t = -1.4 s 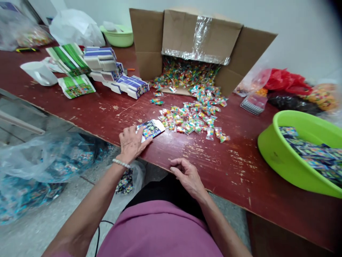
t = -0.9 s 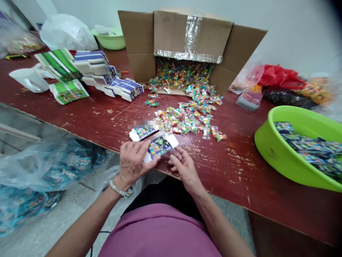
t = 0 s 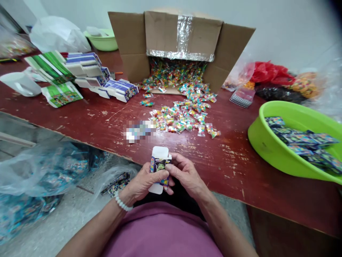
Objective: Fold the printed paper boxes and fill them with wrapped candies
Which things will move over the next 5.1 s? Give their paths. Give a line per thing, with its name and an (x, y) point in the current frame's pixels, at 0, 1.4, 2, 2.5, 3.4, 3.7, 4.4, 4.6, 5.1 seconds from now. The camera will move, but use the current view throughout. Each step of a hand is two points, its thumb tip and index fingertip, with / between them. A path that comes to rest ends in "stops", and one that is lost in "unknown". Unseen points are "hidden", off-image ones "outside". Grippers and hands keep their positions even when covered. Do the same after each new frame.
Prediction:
dark printed paper box: (160, 170) (163, 177) (164, 177) (165, 177) (150, 203) (145, 188) (156, 178) (160, 176) (159, 181)
clear-wrapped colorful candy: (215, 133) (215, 133) (215, 133) (215, 133) (215, 139) (181, 162) (164, 172) (166, 175) hidden
left hand: (172, 173)/(172, 173) (165, 163)/(172, 160) (167, 161)/(173, 158) (170, 161)/(175, 158) (151, 202)/(156, 189) (150, 192)/(154, 186) (164, 180)/(165, 175) (166, 183)/(166, 176) (161, 165)/(169, 174)
right hand: (166, 167)/(161, 161) (172, 163)/(169, 163) (171, 163)/(170, 166) (173, 163)/(172, 167) (215, 138)/(214, 137) (187, 159)/(180, 158) (166, 175)/(166, 164) (169, 171)/(170, 163) (163, 173)/(167, 160)

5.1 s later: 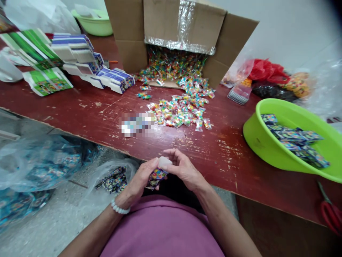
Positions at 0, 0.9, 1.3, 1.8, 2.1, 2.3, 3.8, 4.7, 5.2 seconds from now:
dark printed paper box: (158, 175) (154, 177) (156, 177) (155, 176) (156, 175) (159, 173) (109, 168) hidden hidden
dark printed paper box: (136, 125) (136, 125) (136, 125) (136, 125) (136, 125) (136, 125) (136, 125) (136, 126) (142, 147)
left hand: (159, 159)/(167, 168) (158, 154)/(165, 161) (160, 158)/(167, 155) (158, 155)/(168, 158) (160, 158)/(166, 156) (160, 160)/(166, 155) (107, 166)/(111, 154) (100, 168)/(100, 159) (132, 151)/(133, 152)
right hand: (162, 166)/(165, 154) (162, 168)/(159, 168) (160, 166)/(158, 166) (162, 164)/(160, 168) (162, 172)/(159, 167) (162, 171)/(161, 168) (147, 129)/(138, 122) (150, 127)/(145, 128) (158, 145)/(149, 142)

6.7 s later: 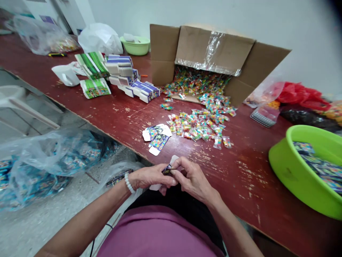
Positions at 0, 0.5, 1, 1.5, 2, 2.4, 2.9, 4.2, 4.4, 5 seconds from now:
dark printed paper box: (166, 172) (168, 175) (175, 177) (178, 168) (180, 168) (181, 168) (178, 178) (179, 179) (179, 180) (176, 183)
left hand: (177, 187)/(175, 182) (179, 192)/(177, 187) (181, 192)/(187, 180) (185, 177)/(185, 174) (181, 168)/(172, 158) (180, 168)/(176, 154) (180, 168)/(178, 164) (181, 162)/(190, 171) (182, 164)/(190, 170) (181, 165)/(187, 165)
right hand: (174, 172)/(173, 171) (170, 173)/(175, 164) (170, 196)/(170, 157) (184, 163)/(180, 168) (185, 163)/(188, 159) (188, 163)/(187, 156) (188, 165)/(186, 164) (187, 167)/(188, 171) (186, 169)/(188, 171) (185, 171)/(186, 176)

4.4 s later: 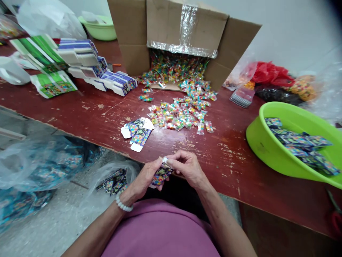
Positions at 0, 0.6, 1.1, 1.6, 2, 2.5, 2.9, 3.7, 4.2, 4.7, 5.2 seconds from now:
dark printed paper box: (161, 174) (159, 178) (166, 173) (163, 164) (168, 163) (169, 173) (165, 175) (158, 176) (157, 176) (122, 177) hidden
dark printed paper box: (141, 137) (141, 137) (141, 137) (141, 137) (141, 137) (141, 137) (141, 137) (141, 137) (141, 137) (141, 137) (140, 144)
clear-wrapped colorful candy: (209, 126) (209, 126) (209, 126) (211, 127) (181, 160) (176, 165) hidden hidden hidden hidden hidden
left hand: (163, 158)/(173, 161) (162, 159)/(171, 157) (171, 166)/(174, 158) (165, 157)/(160, 149) (166, 162)/(157, 157) (177, 178)/(179, 166) (171, 162)/(177, 163) (163, 155)/(170, 163) (161, 156)/(169, 162) (124, 166)/(128, 166) (135, 155)/(129, 151)
right hand: (166, 162)/(169, 164) (166, 165)/(167, 169) (175, 158)/(173, 157) (211, 128)/(214, 130) (183, 161)/(179, 161) (180, 161)/(175, 161) (172, 168)/(167, 168) (167, 168)/(165, 168) (163, 163)/(162, 164) (155, 153)/(155, 148) (140, 142)/(147, 135)

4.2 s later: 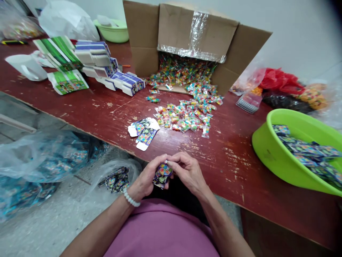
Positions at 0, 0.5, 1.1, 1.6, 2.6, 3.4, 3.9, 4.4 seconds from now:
dark printed paper box: (162, 175) (128, 174) hidden hidden hidden hidden hidden hidden
dark printed paper box: (146, 136) (146, 136) (145, 143) (157, 164) (152, 177) (164, 164) (162, 171) (162, 174)
left hand: (167, 155)/(174, 162) (130, 163)/(133, 163) (141, 153)/(135, 148) (156, 174)/(154, 167) (165, 185)/(165, 184) (170, 171)/(169, 166) (166, 164)/(163, 156) (163, 159)/(166, 159)
right hand: (169, 162)/(168, 163) (160, 153)/(160, 148) (146, 141)/(153, 134) unknown

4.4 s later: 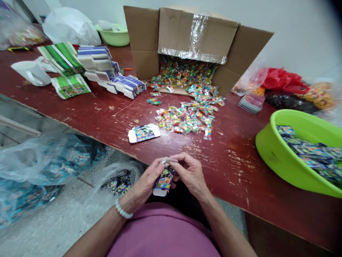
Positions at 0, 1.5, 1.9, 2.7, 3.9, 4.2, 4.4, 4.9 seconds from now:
dark printed paper box: (164, 178) (152, 162) (162, 159) (168, 174) (164, 178) (163, 177) (156, 181) hidden
clear-wrapped colorful candy: hidden (185, 132) (175, 161) (180, 163) hidden hidden hidden hidden
left hand: (165, 164)/(169, 163) (159, 157)/(154, 149) (159, 156)/(152, 150) (170, 180)/(175, 170) (165, 155)/(177, 159) (164, 155)/(176, 159) (163, 161)/(170, 159) (121, 163)/(120, 158)
right hand: (170, 162)/(170, 162) (183, 131)/(186, 131) (180, 160)/(179, 160) (184, 159)/(183, 157) (172, 168)/(169, 170) (170, 166)/(168, 168) (164, 174)/(161, 170) (160, 142)/(160, 138)

